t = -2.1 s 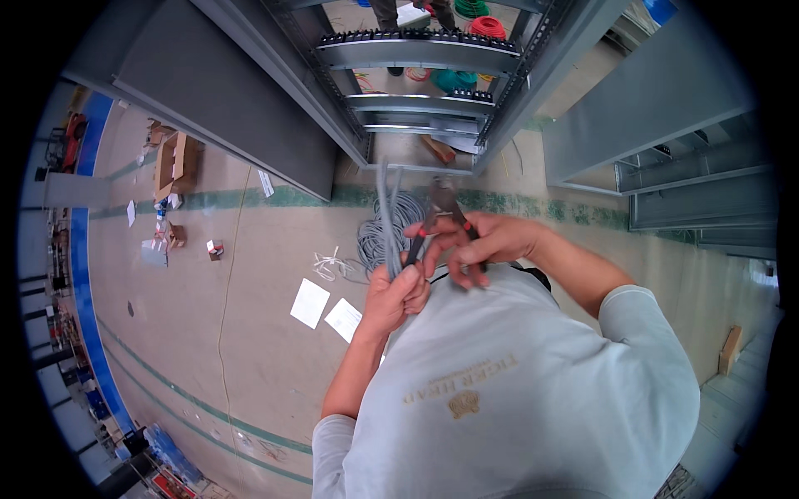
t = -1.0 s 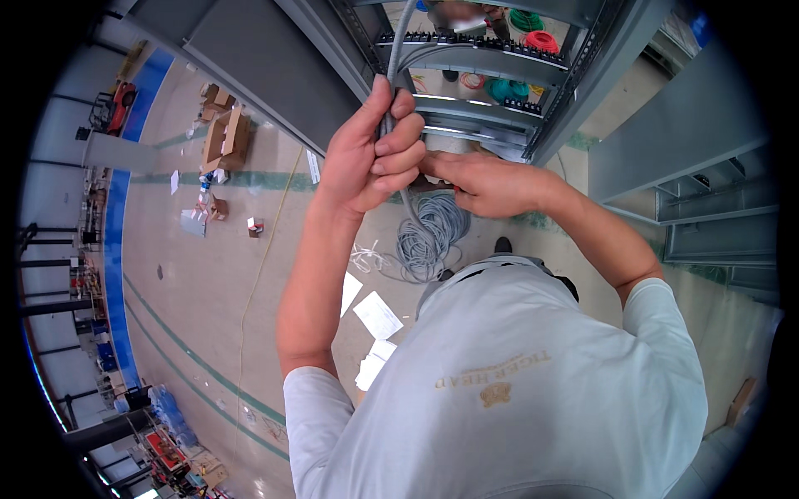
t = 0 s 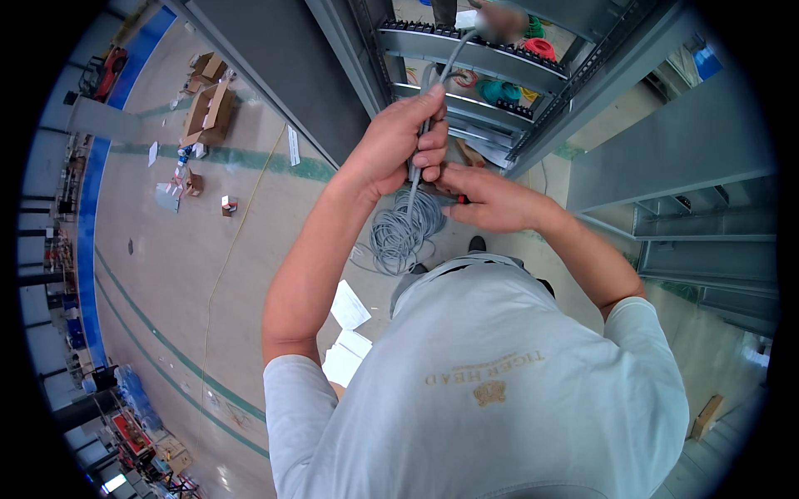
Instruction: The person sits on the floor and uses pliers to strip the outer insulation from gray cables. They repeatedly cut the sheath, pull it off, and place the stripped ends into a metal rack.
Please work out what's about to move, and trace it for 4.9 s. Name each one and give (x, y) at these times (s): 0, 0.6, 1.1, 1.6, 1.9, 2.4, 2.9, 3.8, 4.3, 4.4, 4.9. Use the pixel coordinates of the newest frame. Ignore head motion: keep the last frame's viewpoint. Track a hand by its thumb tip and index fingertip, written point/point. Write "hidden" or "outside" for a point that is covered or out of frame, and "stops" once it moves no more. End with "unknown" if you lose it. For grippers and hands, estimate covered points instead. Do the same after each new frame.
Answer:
black cable-cutting pliers: (447, 195) (442, 217) (445, 234) (447, 207) (442, 202) (450, 201) (455, 214) (447, 248) (464, 214) (479, 163) (476, 141)
bunch of short gray cables: (424, 125) (428, 147) (414, 170) (424, 188) (420, 190) (429, 189) (429, 196) (435, 250) (416, 203) (414, 192) (436, 189)
left hand: (437, 84)/(442, 118) (430, 113)/(443, 140) (399, 140)/(421, 157) (435, 203)/(428, 205) (432, 197)/(431, 199) (443, 196)/(441, 198) (430, 203)/(435, 208) (437, 218)/(444, 225) (423, 203)/(430, 197) (429, 207)/(437, 201) (436, 221)/(454, 218)
right hand: (454, 212)/(431, 190) (434, 231)/(432, 219) (431, 249)/(435, 236) (434, 217)/(437, 212) (439, 213)/(435, 198) (446, 214)/(440, 198) (444, 229)/(438, 220) (448, 271)/(433, 255) (446, 234)/(449, 231) (459, 182)/(459, 187) (451, 153)/(441, 149)

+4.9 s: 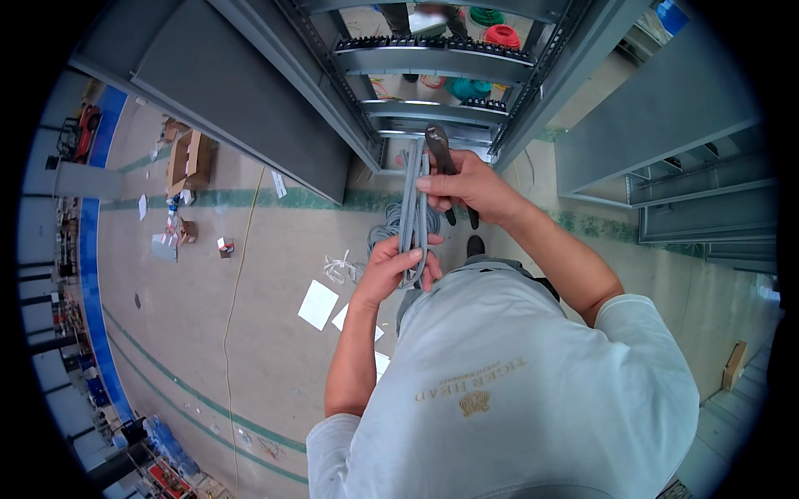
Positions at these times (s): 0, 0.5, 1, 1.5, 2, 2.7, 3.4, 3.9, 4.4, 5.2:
black cable-cutting pliers: (443, 162) (449, 150) (443, 145) (457, 232) (435, 202) (449, 202) (453, 203) (502, 231) (486, 212) (399, 290)
bunch of short gray cables: (413, 218) (413, 209) (412, 210) (367, 201) (365, 188) (416, 221) (399, 205) (343, 183) (351, 166) (361, 227)
left hand: (419, 249)/(438, 241) (417, 243)/(434, 241) (417, 233)/(431, 236) (365, 175)/(382, 186) (354, 145)/(371, 151) (422, 226)/(433, 241) (411, 207)/(425, 219) (327, 140)/(346, 154) (338, 116)/(359, 132) (356, 182)/(376, 201)
right hand: (419, 181)/(411, 176) (420, 165)/(408, 154) (416, 163)/(411, 156) (445, 241)/(428, 237) (444, 224)/(424, 206) (445, 225)/(422, 204) (462, 225)/(434, 194) (504, 243)/(471, 227) (475, 230)/(452, 213) (385, 298)/(382, 304)

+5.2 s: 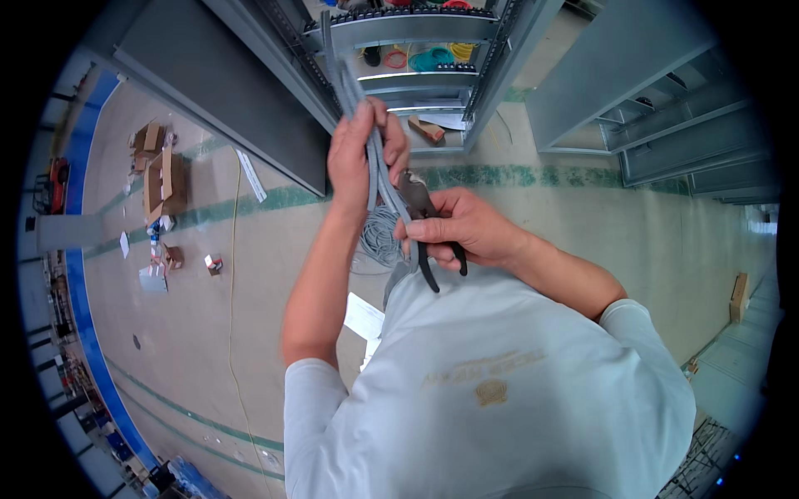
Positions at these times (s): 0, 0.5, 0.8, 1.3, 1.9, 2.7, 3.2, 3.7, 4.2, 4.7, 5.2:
black cable-cutting pliers: (423, 215) (493, 176) (488, 213) (491, 263) (482, 333) (462, 282) (457, 268) (458, 267) (460, 264) (456, 261) (463, 254)
bunch of short gray cables: (373, 150) (406, 186) (386, 190) (414, 219) (470, 285) (470, 256) (468, 244) (463, 247) (463, 242) (450, 240) (461, 247)
left hand: (363, 104)/(385, 123) (394, 156)/(408, 164) (375, 159)/(390, 167) (414, 192)/(425, 205) (477, 269)/(480, 278) (477, 247)/(476, 254) (476, 240)/(473, 244) (473, 237)/(470, 242) (468, 231)/(469, 238) (454, 235)/(445, 235) (463, 250)/(460, 251)
right hand: (411, 224)/(406, 237) (484, 195)/(464, 192) (482, 231)/(460, 212) (490, 276)/(475, 256) (487, 344)/(476, 322) (468, 292)/(460, 282) (461, 276)/(457, 269) (458, 272)/(458, 268) (457, 267)/(461, 268) (453, 261)/(455, 265) (461, 255)/(462, 254)

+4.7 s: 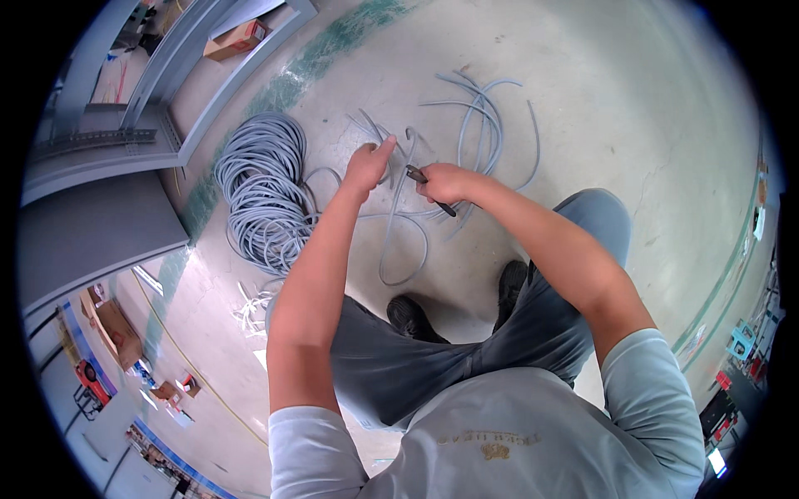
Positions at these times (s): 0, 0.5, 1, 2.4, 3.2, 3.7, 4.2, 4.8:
black cable-cutting pliers: (426, 186) (426, 163) (429, 165) (448, 123) (436, 147) (447, 93) (447, 97) (496, 62)
bunch of short gray cables: (388, 155) (406, 151) (403, 152) (346, 177) (387, 141) (397, 150) (408, 153) (438, 143)
left hand: (386, 138)/(375, 151) (414, 155)/(411, 162) (413, 155)/(411, 157) (347, 135)/(362, 135) (351, 104)/(373, 93) (396, 133)/(405, 129) (405, 135)/(416, 134) (434, 163)/(447, 171)
right hand: (418, 190)/(430, 194) (421, 168)/(425, 165) (421, 185)/(426, 174) (448, 135)/(451, 130) (412, 163)/(414, 164) (414, 103)/(412, 96) (413, 115)/(405, 91) (461, 67)/(459, 50)

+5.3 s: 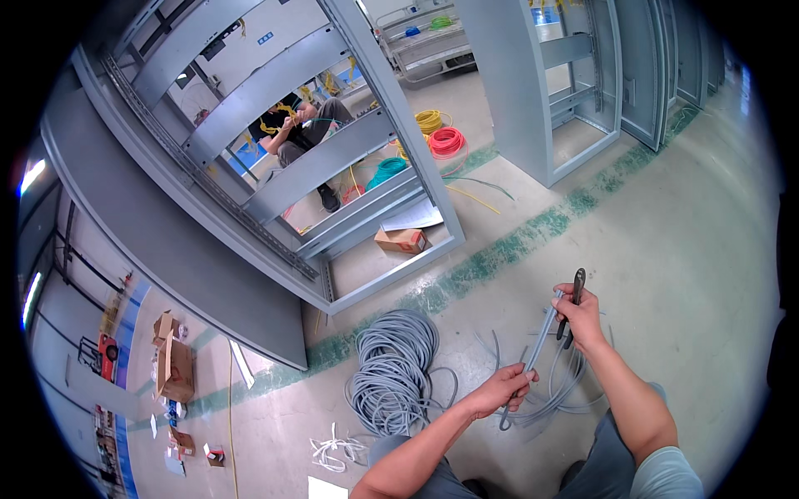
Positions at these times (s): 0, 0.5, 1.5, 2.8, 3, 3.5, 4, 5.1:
black cable-cutting pliers: (576, 297) (564, 310) (530, 370) (514, 382) (513, 383) (511, 388) (512, 389) (520, 363)
bunch of short gray cables: (531, 358) (501, 362) (472, 358) (502, 375) (502, 375) (502, 377) (503, 376) (507, 341)
left hand: (532, 373)/(536, 381) (501, 347)/(515, 358) (468, 330)/(477, 336) (506, 344)/(511, 351) (505, 345)/(510, 351) (505, 347)/(510, 354) (507, 347)/(510, 357) (512, 362)/(508, 360)
right hand: (555, 300)/(556, 290) (547, 310)/(548, 302) (520, 380)/(532, 385) (534, 391)/(530, 380) (530, 389)/(528, 373) (527, 393)/(525, 383) (517, 399)/(512, 390) (519, 373)/(520, 367)

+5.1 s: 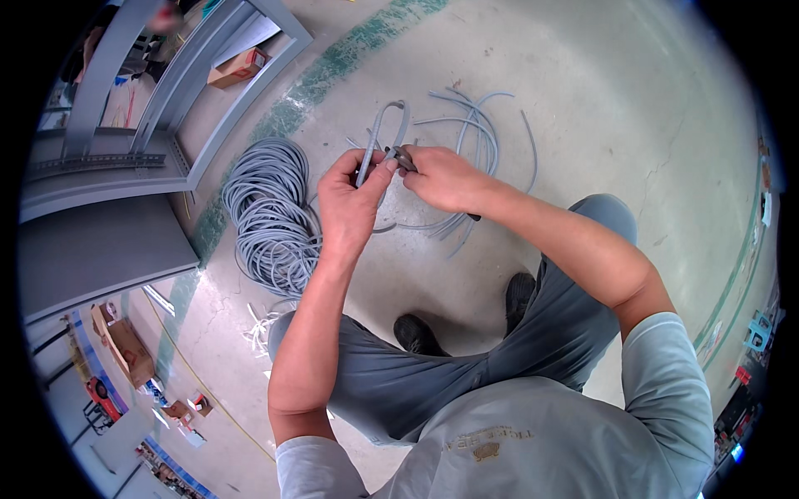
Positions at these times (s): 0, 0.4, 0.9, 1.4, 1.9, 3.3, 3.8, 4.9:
black cable-cutting pliers: (407, 162) (409, 163) (406, 168) (391, 164) (395, 160) (396, 164) (394, 157) (410, 129)
bunch of short gray cables: (375, 135) (378, 137) (363, 139) (350, 145) (353, 142) (357, 144) (350, 145) (368, 146)
left hand: (391, 163)/(385, 162) (395, 164)/(389, 162) (382, 160)/(379, 157) (368, 161)/(367, 159) (371, 160)/(370, 157) (377, 160)/(374, 162) (375, 155)/(369, 153) (371, 155)/(385, 167)
right hand: (408, 177)/(409, 168) (408, 177)/(411, 170) (408, 194)/(406, 182) (393, 186)/(388, 182) (409, 181)/(395, 158) (413, 182)/(400, 164) (386, 173)/(401, 168) (383, 148)/(378, 140)

